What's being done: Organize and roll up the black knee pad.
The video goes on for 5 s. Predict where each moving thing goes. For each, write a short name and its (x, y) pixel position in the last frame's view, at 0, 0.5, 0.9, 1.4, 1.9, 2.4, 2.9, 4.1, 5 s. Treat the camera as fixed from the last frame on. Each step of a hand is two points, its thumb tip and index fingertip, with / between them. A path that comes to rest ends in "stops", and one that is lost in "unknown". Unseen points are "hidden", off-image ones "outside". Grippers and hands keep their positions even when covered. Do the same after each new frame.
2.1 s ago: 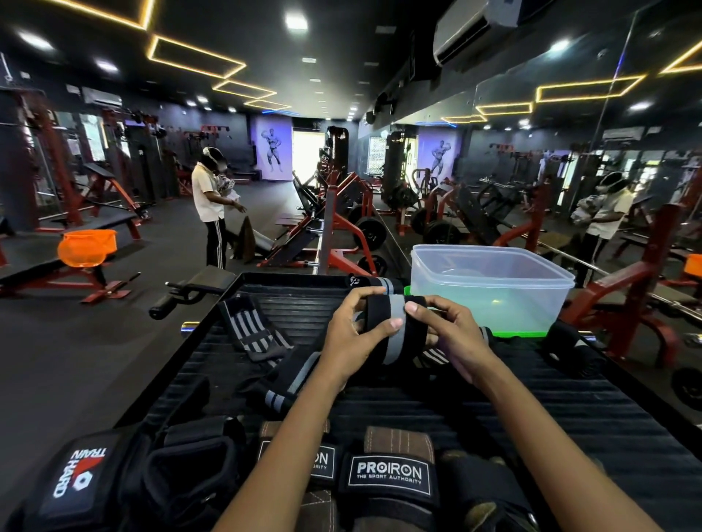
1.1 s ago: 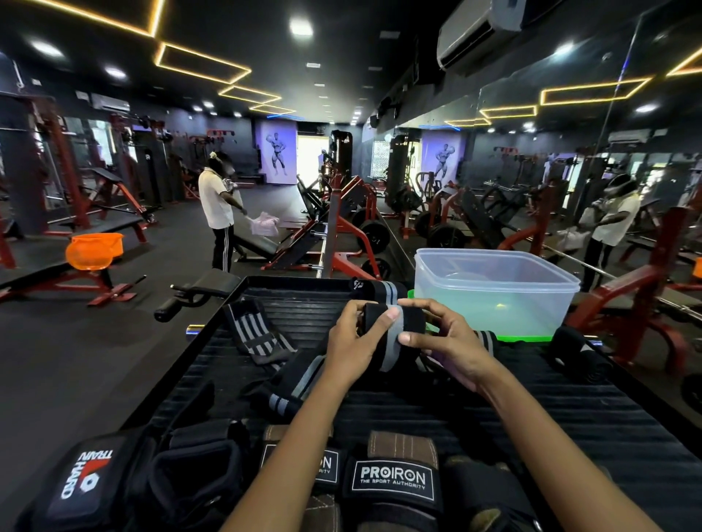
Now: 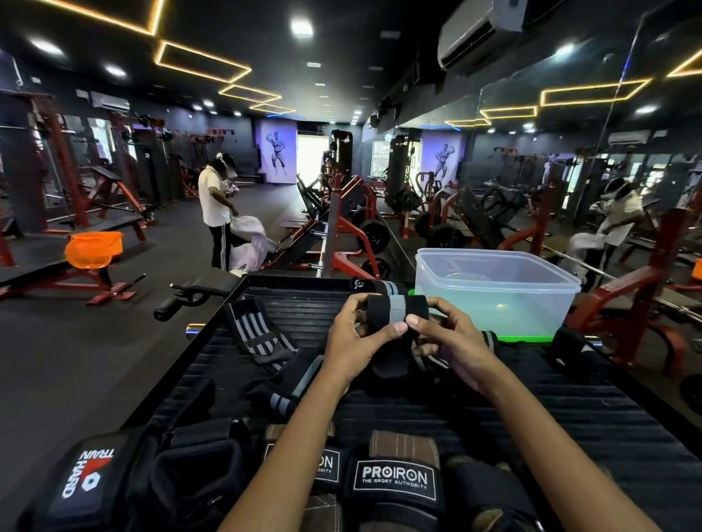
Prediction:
black knee wrap with grey stripes: (396, 320) (402, 316) (402, 315) (402, 323) (407, 328) (473, 316) (549, 359) (560, 360) (560, 360)
black knee wrap with grey stripes: (304, 380) (304, 380) (304, 380) (304, 380) (304, 380) (304, 380) (304, 380) (326, 361) (341, 339)
black wrist wrap with four grey stripes: (485, 344) (485, 344) (485, 344) (485, 344) (485, 344) (485, 344) (485, 344) (464, 371) (488, 355)
left hand: (403, 331)/(385, 302) (406, 329)/(391, 310) (402, 335)/(391, 309) (416, 349)/(394, 312) (426, 350)/(394, 330) (419, 377)/(407, 356) (424, 377)/(414, 362) (394, 371)/(378, 351) (366, 365)/(332, 356)
right hand: (406, 322)/(406, 307) (414, 316)/(412, 303) (415, 310)/(418, 312) (418, 299)/(406, 321) (400, 324)/(402, 309) (450, 304)/(471, 303) (530, 349)/(563, 338) (422, 362)/(431, 342) (398, 369)/(432, 356)

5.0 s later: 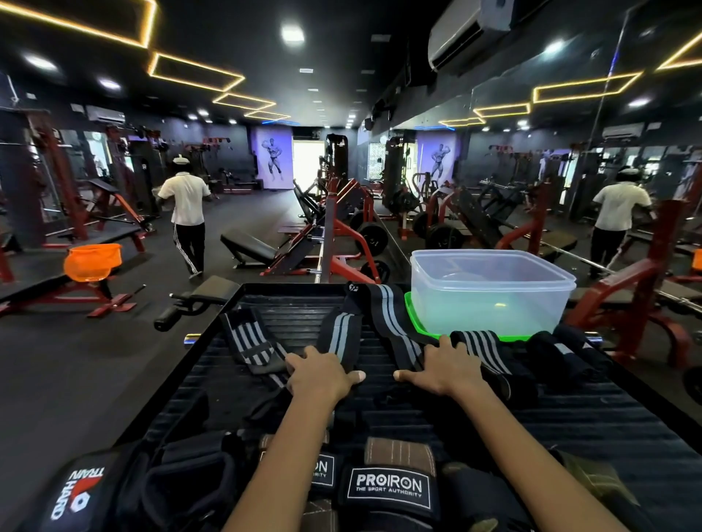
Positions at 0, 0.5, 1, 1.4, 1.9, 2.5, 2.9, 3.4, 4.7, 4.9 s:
black knee wrap with grey stripes: (391, 324) (391, 324) (397, 337) (396, 343) (406, 335) (401, 330) (397, 330) (401, 336) (392, 346) (392, 347)
black knee wrap with grey stripes: (336, 346) (338, 337) (346, 352) (343, 352) (346, 349) (343, 323) stops
left hand: (363, 371)/(329, 363) (359, 343)/(332, 343) (353, 363)/(332, 326) (336, 350)/(314, 320) (359, 346)/(350, 330) (370, 330)/(378, 332) (392, 359)/(393, 337) (411, 373)/(409, 363) (399, 389)/(397, 373) (390, 380)/(388, 363)
right hand: (395, 373)/(429, 359) (395, 373)/(442, 348) (404, 363)/(411, 350) (410, 387)/(398, 338) (417, 350)/(419, 323) (403, 343)/(411, 324) (395, 349)/(397, 327) (407, 357)/(409, 346) (400, 359)/(402, 372) (392, 358)/(399, 367)

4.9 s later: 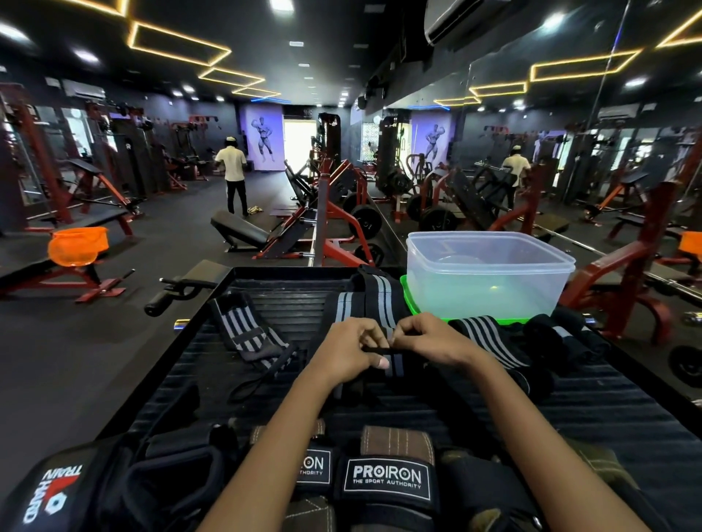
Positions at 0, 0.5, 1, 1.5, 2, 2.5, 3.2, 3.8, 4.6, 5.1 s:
black knee wrap with grey stripes: (388, 332) (389, 326) (388, 320) (390, 314) (391, 314) (388, 312) (388, 316) (388, 319) (386, 322) (388, 316)
left hand: (387, 366)/(384, 349) (396, 348)/(386, 333) (394, 345)/(381, 335) (385, 331)/(384, 311) (379, 318)/(386, 308) (378, 318)/(382, 306) (378, 318)/(377, 316) (378, 322)/(378, 318) (375, 323)/(373, 323) (376, 311)/(375, 323)
right hand: (388, 343)/(396, 353) (396, 335)/(397, 329) (390, 351)/(388, 332) (387, 324)/(389, 311) (389, 317)/(393, 311) (386, 319)/(390, 310) (384, 322)/(393, 323) (386, 332)/(385, 318) (383, 338)/(381, 325) (383, 328)/(388, 316)

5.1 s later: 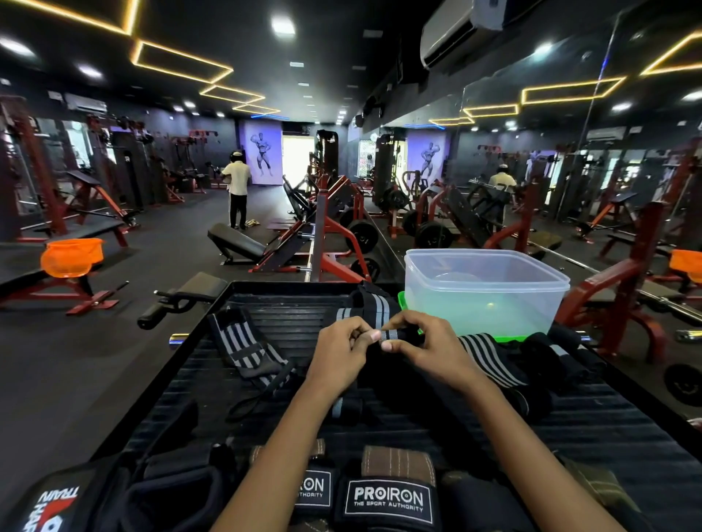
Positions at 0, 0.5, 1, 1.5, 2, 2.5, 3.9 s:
black knee wrap with grey stripes: (387, 333) (388, 333) (386, 336) (387, 337) (387, 335) (389, 331) (379, 355)
black knee wrap with grey stripes: (343, 315) (343, 315) (343, 315) (343, 315) (343, 315) (343, 315) (292, 343)
left hand: (376, 328)/(374, 340) (382, 331)/(376, 334) (378, 333)/(372, 342) (380, 333)/(375, 343) (379, 331)/(375, 336) (380, 337)/(379, 330) (334, 374)/(311, 359)
right hand: (383, 345)/(387, 333) (388, 344)/(394, 335) (386, 352)/(387, 333) (383, 350)/(388, 335) (386, 348)/(389, 333) (389, 343)/(393, 334) (390, 382)/(404, 372)

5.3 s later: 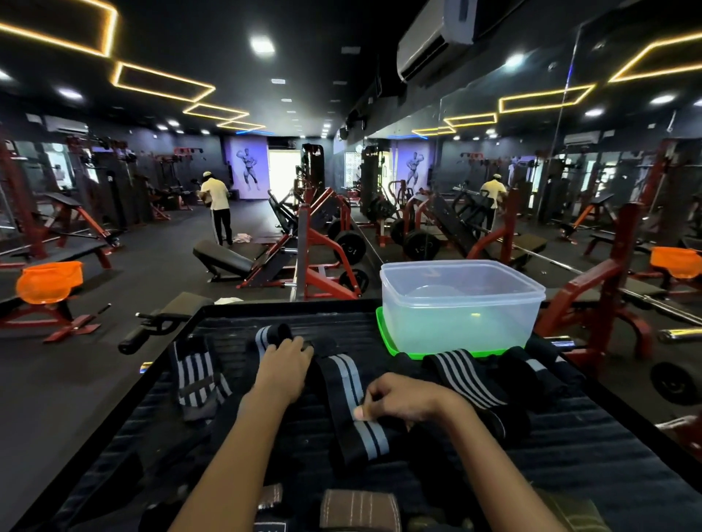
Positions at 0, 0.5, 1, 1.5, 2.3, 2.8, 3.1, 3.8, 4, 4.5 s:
black knee wrap with grey stripes: (353, 404) (359, 399) (362, 395) (355, 376) (368, 356) (345, 354) (328, 345) (345, 352) (331, 336) (307, 336)
black knee wrap with grey stripes: (267, 346) (256, 344) (244, 389) stops
left hand: (297, 366)/(309, 340) (291, 347)/(300, 330) (320, 350)/(329, 337) (345, 355)/(340, 345) (376, 373)/(359, 351) (337, 368)/(344, 346) (298, 345)/(318, 329) (346, 350)/(349, 335) (324, 326)/(324, 314) (277, 305)/(284, 291)
right hand: (349, 412)/(368, 412) (347, 387)/(353, 382) (353, 374)/(376, 361) (350, 356)/(363, 344) (361, 341)/(390, 349) (338, 360)/(343, 372) (337, 364)/(352, 325) (350, 344)/(362, 320) (335, 364)/(343, 357) (335, 402)/(338, 373)

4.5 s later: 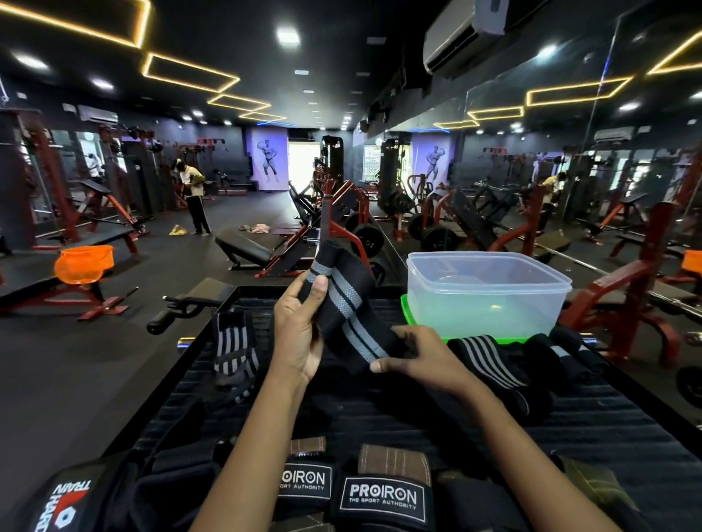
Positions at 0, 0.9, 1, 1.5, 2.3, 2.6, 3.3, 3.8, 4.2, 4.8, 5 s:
black knee wrap with grey stripes: (347, 309) (384, 385) (383, 386) (380, 385) (380, 387) (379, 384) (378, 387) (381, 388) (384, 387) (387, 380) (383, 378)
left hand: (323, 278)/(328, 267) (378, 342)/(379, 336) (378, 340)/(377, 337) (371, 327)/(365, 321) (369, 332)/(375, 322) (368, 328)/(369, 322) (370, 328)/(369, 328) (371, 329)/(371, 330) (375, 330)/(375, 333) (360, 331)/(358, 326) (356, 327)/(345, 318)
right hand: (370, 371)/(371, 346) (391, 342)/(397, 325) (390, 347)/(387, 323) (390, 327)/(403, 323) (383, 332)/(382, 324) (384, 337)/(385, 323) (380, 336)/(379, 328) (381, 342)/(384, 328) (382, 336)/(386, 333) (387, 326)/(380, 333) (388, 321)/(388, 315)

